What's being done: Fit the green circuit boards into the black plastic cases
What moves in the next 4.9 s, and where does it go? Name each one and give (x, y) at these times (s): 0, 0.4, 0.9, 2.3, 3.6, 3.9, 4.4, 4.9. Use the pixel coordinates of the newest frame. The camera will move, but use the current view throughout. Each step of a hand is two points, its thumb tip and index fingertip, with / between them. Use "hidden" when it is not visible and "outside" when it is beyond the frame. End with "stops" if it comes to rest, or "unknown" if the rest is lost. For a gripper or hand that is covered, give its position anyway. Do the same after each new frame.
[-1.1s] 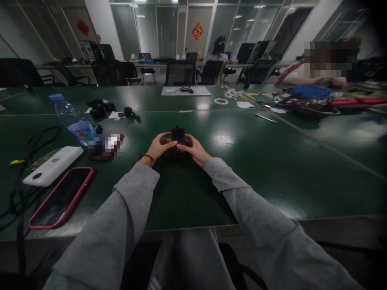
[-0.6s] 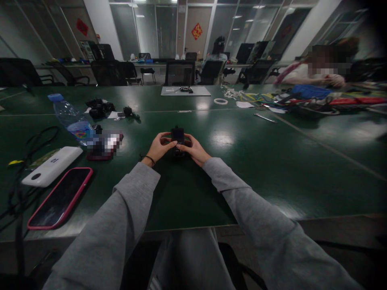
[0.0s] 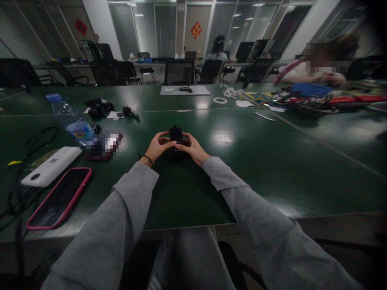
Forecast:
left hand: (176, 143)/(169, 134) (176, 143)/(169, 134) (175, 143)/(169, 133) (175, 143)/(169, 134) (164, 130)/(180, 136) (162, 131)/(177, 137) (162, 131)/(175, 137) (161, 130)/(176, 134)
right hand: (176, 147)/(179, 135) (175, 147)/(178, 134) (175, 147)/(178, 135) (176, 147)/(177, 135) (171, 143)/(174, 137) (169, 144)/(172, 137) (168, 149)/(171, 132) (172, 148)/(173, 130)

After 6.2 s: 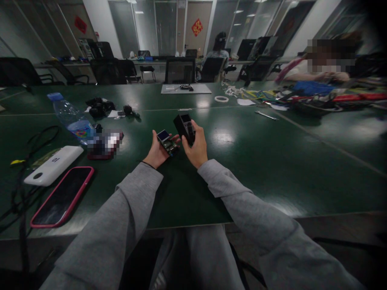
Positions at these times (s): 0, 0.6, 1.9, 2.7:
black plastic case: (185, 129) (183, 138) (185, 135) (188, 136)
right hand: (184, 137)/(191, 119) (182, 143)/(186, 132) (189, 135)/(191, 133) (188, 135)/(193, 132)

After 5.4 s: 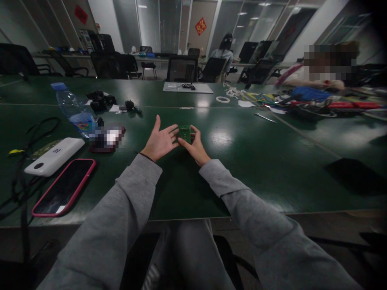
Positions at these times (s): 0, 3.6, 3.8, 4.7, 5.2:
black plastic case: (354, 176) hidden (261, 132) (185, 137) (185, 136)
left hand: (161, 114)/(181, 123) (175, 132)/(179, 136) (175, 131)/(179, 136) (179, 132)/(183, 137) (187, 143)/(186, 139)

